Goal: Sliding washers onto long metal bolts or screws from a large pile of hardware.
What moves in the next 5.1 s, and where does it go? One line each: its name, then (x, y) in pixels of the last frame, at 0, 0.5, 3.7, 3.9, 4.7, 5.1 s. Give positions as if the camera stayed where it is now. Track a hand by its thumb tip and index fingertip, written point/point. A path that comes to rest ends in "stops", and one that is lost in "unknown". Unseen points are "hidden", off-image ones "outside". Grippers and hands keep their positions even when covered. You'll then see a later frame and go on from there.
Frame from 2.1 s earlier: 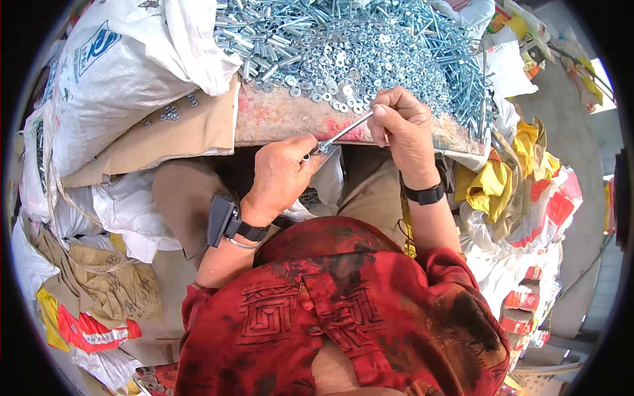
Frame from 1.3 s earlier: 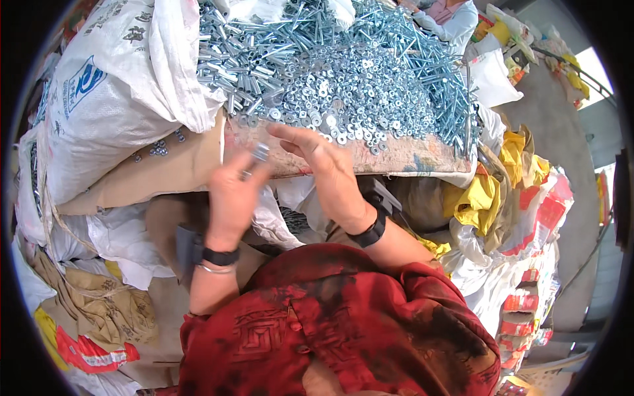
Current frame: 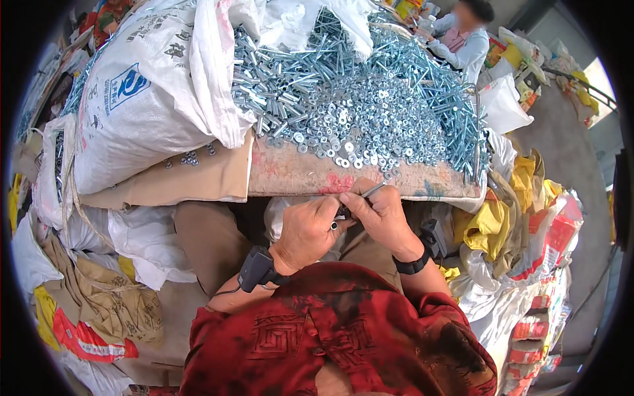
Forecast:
long metal bolt: (363, 196) (373, 227) hidden hidden hidden hidden
handful of metal sleeves: (334, 226) (327, 232) hidden (291, 151) (302, 181) (296, 186)
left hand: (347, 218)/(340, 198) (347, 255)/(343, 247) unknown
right hand: (346, 194)/(348, 202) (364, 241)/(365, 239) unknown

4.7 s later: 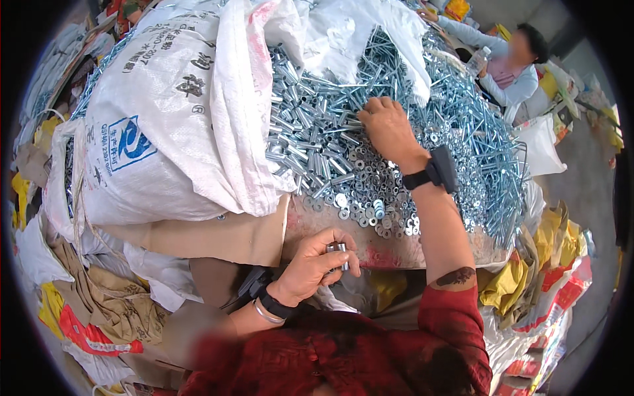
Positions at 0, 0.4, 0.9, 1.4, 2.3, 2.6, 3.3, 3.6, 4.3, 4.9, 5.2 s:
long metal bolt: hidden (420, 166) (414, 291) (378, 259) (317, 221) (317, 224) (351, 231) (385, 280) (375, 242) (391, 264) (393, 272)
handful of metal sleeves: (340, 254) (333, 259) (342, 275) (321, 265) (327, 272) (325, 267) hidden hidden hidden hidden hidden
small metal washer: hidden hidden hidden hidden hidden hidden hidden (414, 277) (361, 258) (369, 271) (374, 274)
left hand: (345, 250)/(353, 246) (332, 239)/(355, 231) (347, 248)/(364, 253) (322, 235)/(342, 238) (337, 246)/(337, 251) (334, 238)/(337, 246) (345, 260)/(338, 254) (356, 286)/(352, 280) (360, 274)/(354, 271) (363, 284)/(354, 277) (366, 288)/(368, 276)
right hand: (372, 123)/(364, 118) (456, 166)/(453, 157) (471, 300)/(463, 291) (427, 276)/(421, 268) (379, 217)/(373, 206) (369, 191)/(373, 190) (378, 241)/(381, 237) (418, 277)/(417, 272) (411, 215)/(413, 209) (419, 252)/(422, 240) (416, 266)/(419, 249)

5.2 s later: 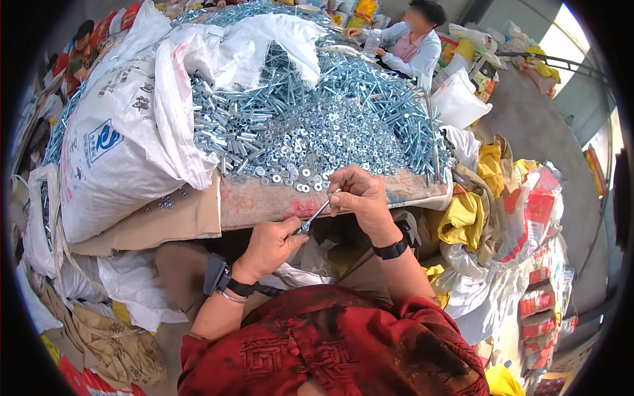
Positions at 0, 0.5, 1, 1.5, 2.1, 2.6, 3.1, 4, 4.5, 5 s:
long metal bolt: (317, 213) (270, 199) (318, 204) (329, 241) hidden hidden hidden hidden hidden hidden
small white sack of bolts: (307, 265) (307, 265) (307, 265) (307, 265) (287, 264) (286, 276) (286, 266) (290, 253) (294, 254) (296, 252)
small metal washer: (305, 225) (304, 221) (304, 217) (318, 249) hidden hidden hidden hidden hidden hidden
left hand: (302, 239)/(301, 229) (278, 208)/(272, 212) (302, 227)/(296, 223) (307, 249)/(299, 247) (268, 241)/(254, 233) (278, 262)/(257, 261) (269, 265)/(261, 273) (261, 261)/(262, 262) (283, 266)/(285, 271) (264, 271)/(261, 279)
right hand: (331, 197)/(328, 183) (298, 215)/(274, 196) (326, 185)/(313, 190) (327, 231)/(337, 243) (310, 235)/(310, 220) (298, 267)/(301, 256) (309, 246)/(310, 244) (328, 219)/(325, 211) (337, 228)/(347, 220) (348, 240)/(354, 230)

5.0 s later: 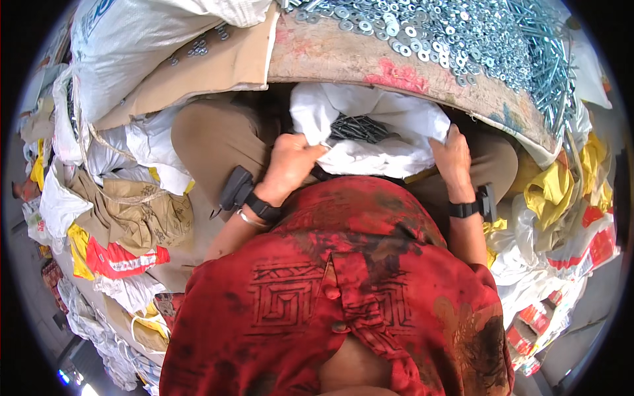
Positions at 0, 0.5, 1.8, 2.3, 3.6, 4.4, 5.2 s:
handful of metal sleeves: hidden hidden hidden hidden hidden (349, 64) (347, 45)
left hand: (320, 143)/(313, 152) (322, 133)/(316, 145) (352, 145)/(348, 140) (347, 155)/(342, 149) (362, 141)/(356, 139) (360, 36)/(380, 39) (351, 33)/(365, 33)
right hand: (433, 139)/(445, 130) (365, 179)/(373, 163) (387, 147)/(389, 141) (361, 128)/(363, 120) (378, 100)/(383, 97) (431, 61)/(430, 58) outside

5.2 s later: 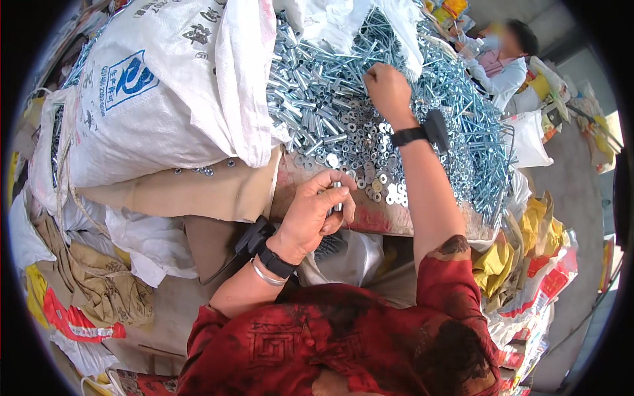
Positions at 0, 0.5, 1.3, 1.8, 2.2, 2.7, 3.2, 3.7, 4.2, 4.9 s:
long metal bolt: hidden hidden (371, 226) hidden hidden hidden hidden hidden (402, 205) (367, 227)
handful of metal sleeves: (337, 196) (332, 200) (331, 208) (308, 195) (314, 205) (327, 196) (324, 189) (319, 204) (335, 223) (328, 222)
left hand: (342, 186)/(351, 185) (335, 179)/(349, 185) (338, 181)/(343, 186) (311, 164)/(319, 169) (321, 174)/(331, 176) (333, 178)/(341, 180) (335, 189)/(339, 192) (322, 178)/(342, 173) (343, 200)/(359, 192) (336, 196)/(351, 192)
right hand: (365, 77)/(371, 75) (372, 93)/(370, 89) (385, 191)/(390, 190) (358, 248)/(364, 247) (328, 248)/(328, 251) (302, 254)/(298, 254) (298, 251)/(296, 251) (338, 270)/(339, 270) (395, 213)/(395, 212) (379, 246)/(377, 244)

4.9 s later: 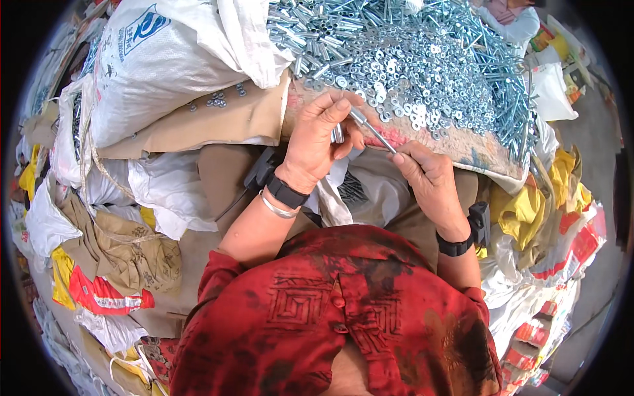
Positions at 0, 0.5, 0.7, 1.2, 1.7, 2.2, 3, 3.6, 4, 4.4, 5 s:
long metal bolt: (379, 137) (393, 141) (387, 167) (370, 120) (337, 98) (339, 93) (391, 143) (413, 162) (410, 159) (397, 131) (415, 146)
handful of metal sleeves: (338, 133) (343, 145) (351, 152) (368, 167) (344, 140) (345, 140) hidden hidden hidden hidden hidden
small metal washer: hidden hidden hidden hidden hidden hidden (424, 130) (443, 153) (436, 152) (384, 148) (394, 162)
left hand: (342, 103)/(359, 102) (359, 116)/(378, 126) (380, 149)/(385, 153) (381, 142)/(385, 151) (351, 111)/(360, 117) (357, 111)/(362, 124) (372, 164)/(362, 160) (384, 179)/(375, 170) (383, 174)/(374, 167) (382, 165)/(373, 165) (389, 178)/(382, 174)
right hand: (395, 158)/(395, 160) (416, 159)/(415, 153) (402, 181)/(402, 176) (415, 118)/(415, 112) (421, 97)/(420, 91) (409, 88)/(410, 88) (428, 124)/(428, 129) (447, 147)/(444, 148) (443, 145)/(425, 147) (434, 126)/(439, 122) (444, 127)/(440, 118)

